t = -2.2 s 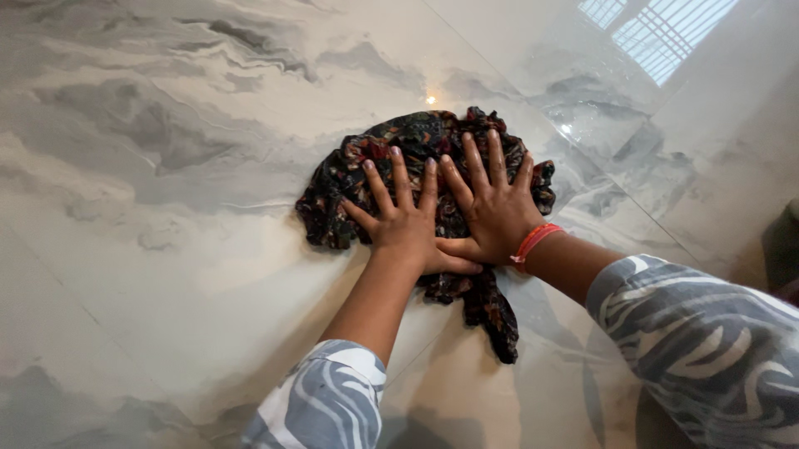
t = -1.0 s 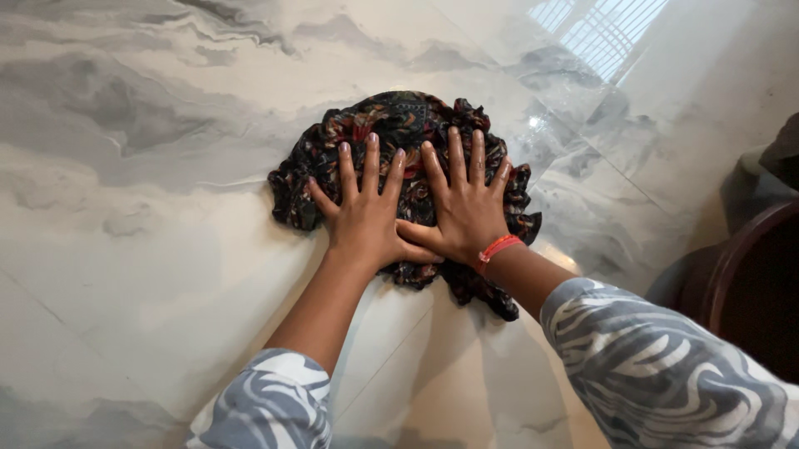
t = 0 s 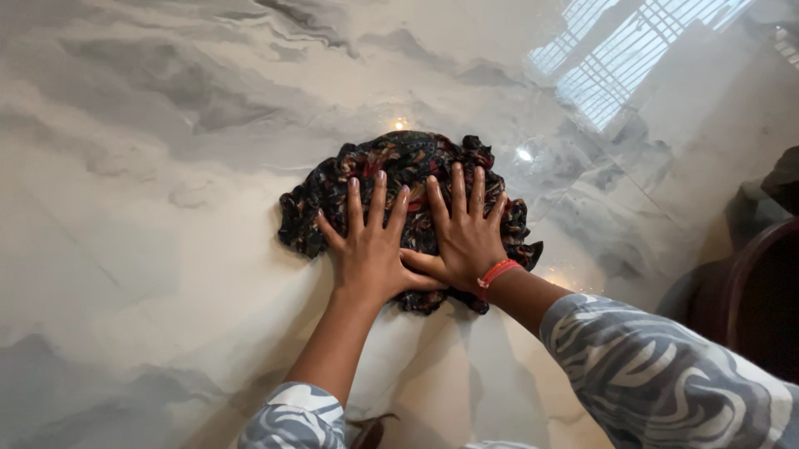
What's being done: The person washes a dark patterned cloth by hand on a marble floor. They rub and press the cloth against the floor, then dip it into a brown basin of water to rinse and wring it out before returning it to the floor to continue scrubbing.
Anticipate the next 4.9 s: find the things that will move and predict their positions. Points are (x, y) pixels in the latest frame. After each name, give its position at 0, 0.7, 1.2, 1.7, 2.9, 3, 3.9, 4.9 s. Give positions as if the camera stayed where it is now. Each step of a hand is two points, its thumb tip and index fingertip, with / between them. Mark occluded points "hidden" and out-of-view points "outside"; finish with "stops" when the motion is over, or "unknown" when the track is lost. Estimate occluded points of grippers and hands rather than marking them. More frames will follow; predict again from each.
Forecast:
dark patterned cloth: (409, 217) (386, 207) (391, 210) (378, 217) (385, 219) (392, 223) (456, 261) (463, 273)
left hand: (438, 292)/(405, 189) (422, 282)/(383, 183) (414, 286)/(376, 181) (402, 294)/(369, 186) (421, 298)/(383, 202) (432, 306)/(398, 209) (454, 351)/(470, 254) (433, 353)/(465, 262)
right hand: (403, 255)/(435, 177) (379, 252)/(404, 170) (369, 250)/(397, 166) (364, 258)/(390, 172) (378, 270)/(405, 189) (392, 276)/(420, 196) (442, 305)/(499, 256) (429, 306)/(501, 271)

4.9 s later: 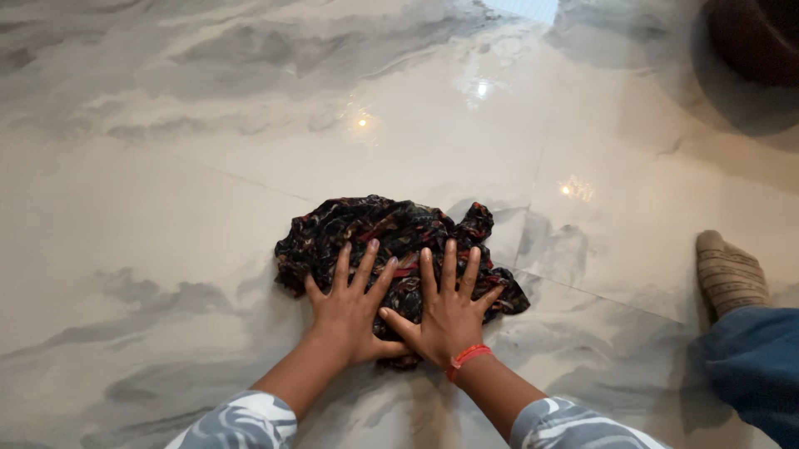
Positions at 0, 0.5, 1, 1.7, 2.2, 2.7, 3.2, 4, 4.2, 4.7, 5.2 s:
dark patterned cloth: (396, 272) (379, 252) (339, 260) (304, 276) (278, 295) (277, 303) (288, 332) (309, 351) (307, 355) stops
left hand: (405, 356)/(391, 262) (401, 332)/(374, 243) (376, 327)/(330, 250) (351, 331)/(288, 267) (338, 339)/(257, 290) (341, 349)/(265, 299) (351, 382)/(278, 326) (373, 387)/(284, 349) (375, 387)/(281, 355) (374, 388)/(274, 353) (373, 404)/(270, 349)
right hand: (384, 317)/(429, 250) (374, 296)/(406, 226) (347, 298)/(360, 225) (314, 311)/(311, 236) (296, 327)/(277, 254) (319, 334)/(282, 268) (337, 374)/(304, 310) (356, 383)/(305, 327) (357, 389)/(303, 331) (351, 390)/(293, 330) (350, 397)/(296, 333)

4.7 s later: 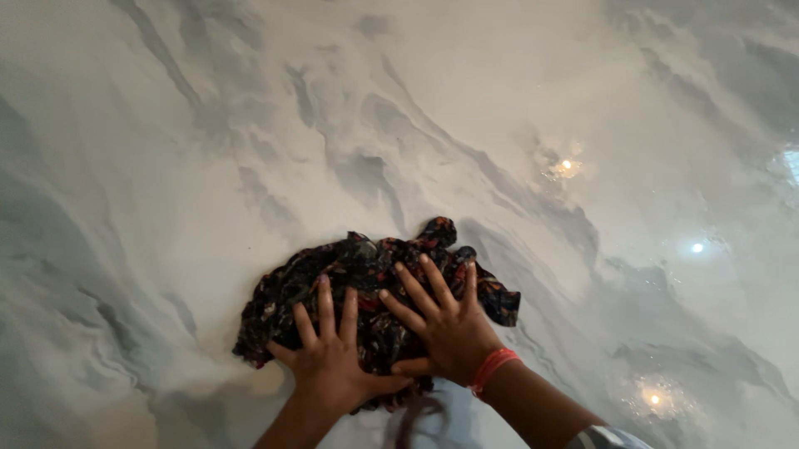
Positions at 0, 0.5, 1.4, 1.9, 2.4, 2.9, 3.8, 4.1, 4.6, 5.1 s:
dark patterned cloth: (372, 309) (375, 310) (382, 315) (385, 321) (394, 334) (394, 327) (381, 299) (376, 289) (372, 299) (354, 309)
left hand: (408, 384)/(348, 291) (401, 397)/(349, 287) (401, 398)/(354, 287) (414, 403)/(360, 299) (414, 396)/(355, 306) (415, 379)/(359, 297) (401, 341)/(352, 274) (394, 329)/(350, 265) (392, 348)/(356, 283) (373, 349)/(333, 288)
right hand: (391, 372)/(380, 288) (389, 378)/(381, 293) (395, 376)/(382, 294) (403, 378)/(380, 297) (397, 379)/(385, 305) (393, 362)/(387, 295) (379, 323)/(384, 268) (377, 312)/(387, 262) (377, 325)/(393, 277) (360, 331)/(372, 285)

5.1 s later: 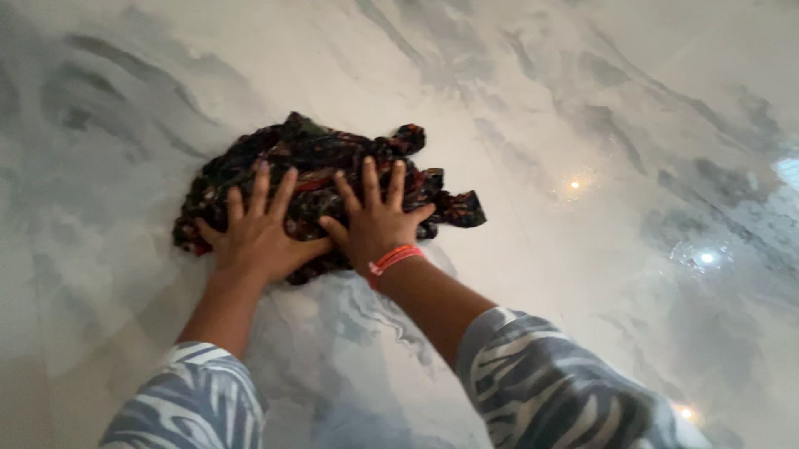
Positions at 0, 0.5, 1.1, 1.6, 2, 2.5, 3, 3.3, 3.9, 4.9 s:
dark patterned cloth: (315, 196) (282, 204) (294, 244) (358, 233) (427, 219) (469, 222) (533, 227) (550, 233) (543, 247) (382, 257)
left hand: (337, 245)/(291, 170) (311, 255)/(255, 187) (340, 303)/(288, 223) (395, 297)/(351, 207) (455, 289)/(426, 194) (500, 294)/(473, 196) (550, 302)/(539, 203) (550, 305)/(555, 211) (514, 316)/(542, 228) (381, 333)/(373, 247)
right hand: (321, 221)/(339, 171) (302, 230)/(310, 185) (334, 281)/(337, 229) (390, 269)/(398, 215) (454, 261)/(465, 205) (500, 264)/(515, 208) (556, 273)/(583, 225) (560, 281)/(597, 242) (527, 300)/(575, 269) (384, 308)/(420, 257)

